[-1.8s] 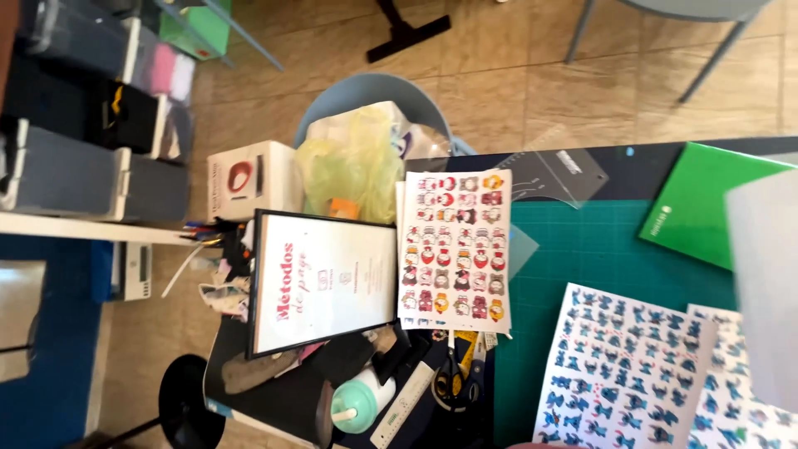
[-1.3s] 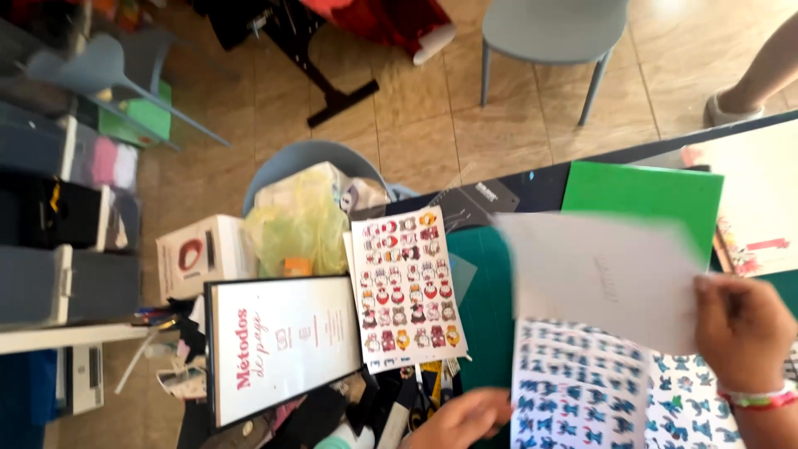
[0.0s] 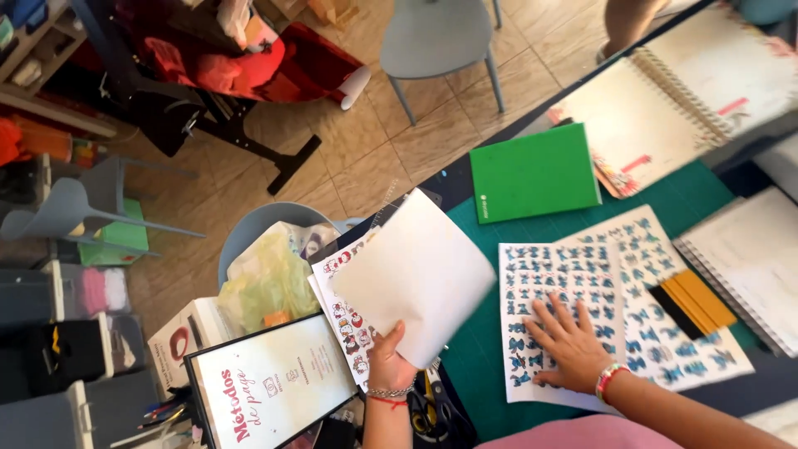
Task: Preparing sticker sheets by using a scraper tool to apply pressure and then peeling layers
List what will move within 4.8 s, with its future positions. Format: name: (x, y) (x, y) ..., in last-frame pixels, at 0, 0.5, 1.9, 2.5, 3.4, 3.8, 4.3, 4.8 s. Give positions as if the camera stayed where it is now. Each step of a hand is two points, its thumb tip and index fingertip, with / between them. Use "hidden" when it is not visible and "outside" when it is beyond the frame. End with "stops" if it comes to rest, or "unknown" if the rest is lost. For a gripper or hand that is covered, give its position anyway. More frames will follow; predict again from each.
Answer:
white laminate sheet with paper backing: (414, 279) (424, 292) (494, 310) (503, 322) (435, 292) stops
blue Stitch sticker sheet: (562, 324) (559, 349) (518, 360) stops
left hand: (402, 323)/(412, 317) (403, 340)/(392, 314) (484, 289)/(468, 254) (480, 315)/(488, 298) (488, 333)/(494, 306) stops
right hand: (532, 383)/(522, 318) (535, 405)/(515, 356) (521, 313)/(515, 290) (508, 314)/(508, 294) (506, 333)/(510, 326) stops

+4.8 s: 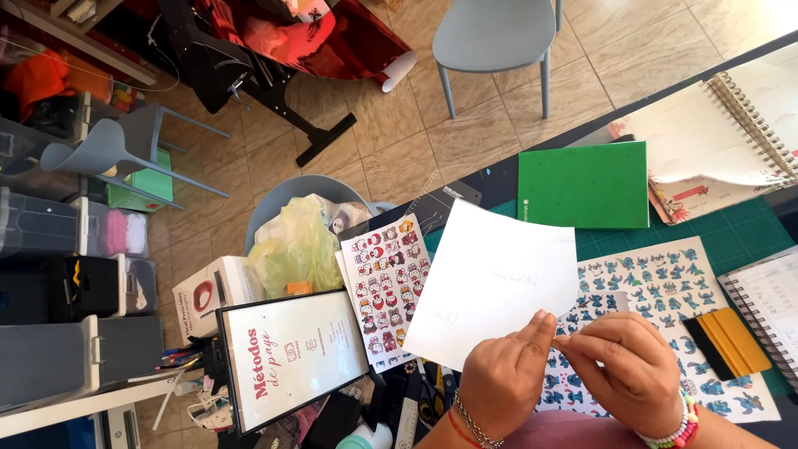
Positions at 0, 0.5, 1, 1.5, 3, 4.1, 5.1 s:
white laminate sheet with paper backing: (494, 286) (492, 287) (490, 284) (487, 304) (491, 295) (492, 288) (497, 278)

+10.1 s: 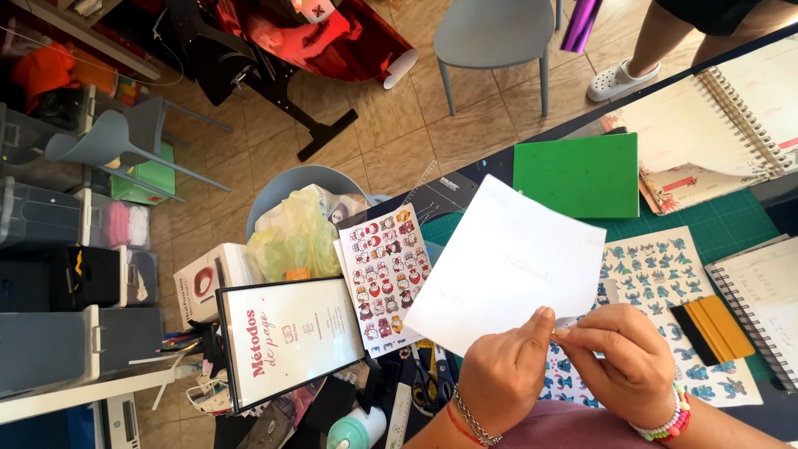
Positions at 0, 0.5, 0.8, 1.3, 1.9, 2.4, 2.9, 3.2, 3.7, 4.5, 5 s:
white laminate sheet with paper backing: (510, 268) (503, 272) (503, 266) (507, 267) (500, 272) (507, 270) (510, 271) (505, 276) (507, 272) (511, 273) (595, 296)
left hand: (540, 340)/(549, 310) (541, 340)/(549, 312) (542, 341)/(549, 310) (547, 341)/(550, 311) (545, 342)/(551, 311) (546, 340)/(550, 311) (547, 341)/(551, 312) (546, 341)/(552, 313) (547, 342)/(551, 312) (547, 342)/(552, 311) (521, 353)/(525, 334)
right hand: (562, 334)/(565, 331) (561, 335)/(566, 332) (560, 334)/(568, 332) (564, 333)/(568, 332) (563, 336)/(568, 333) (562, 335)/(569, 333) (563, 337)/(569, 339) (563, 338)/(571, 339) (562, 337)/(570, 338) (564, 336)/(568, 330) (618, 343)/(607, 333)

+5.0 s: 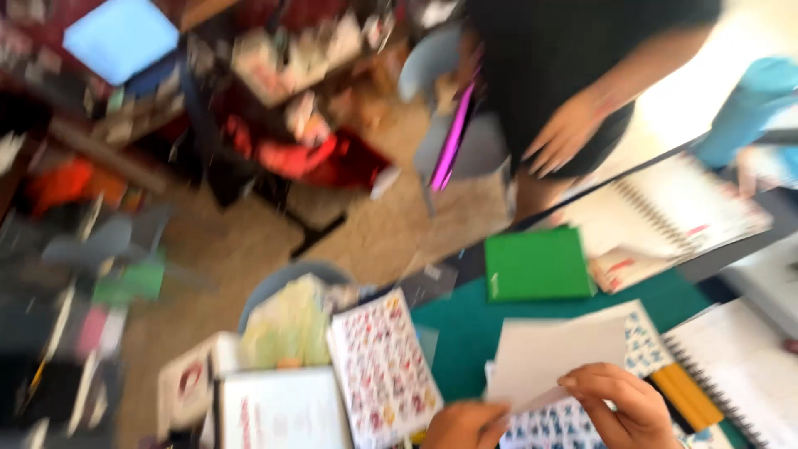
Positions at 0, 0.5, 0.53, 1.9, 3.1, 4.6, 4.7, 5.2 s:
white laminate sheet with paper backing: (559, 359) (551, 377) (545, 376) (508, 382) (509, 387) (522, 377) (517, 376) (512, 378)
left hand: (506, 425)/(509, 407) (500, 410)/(498, 378) (500, 410)/(498, 377) (544, 436)/(545, 398) stops
right hand: (578, 395)/(569, 386) (637, 355)/(639, 350) (635, 354)/(638, 349) (554, 448)/(555, 442) stops

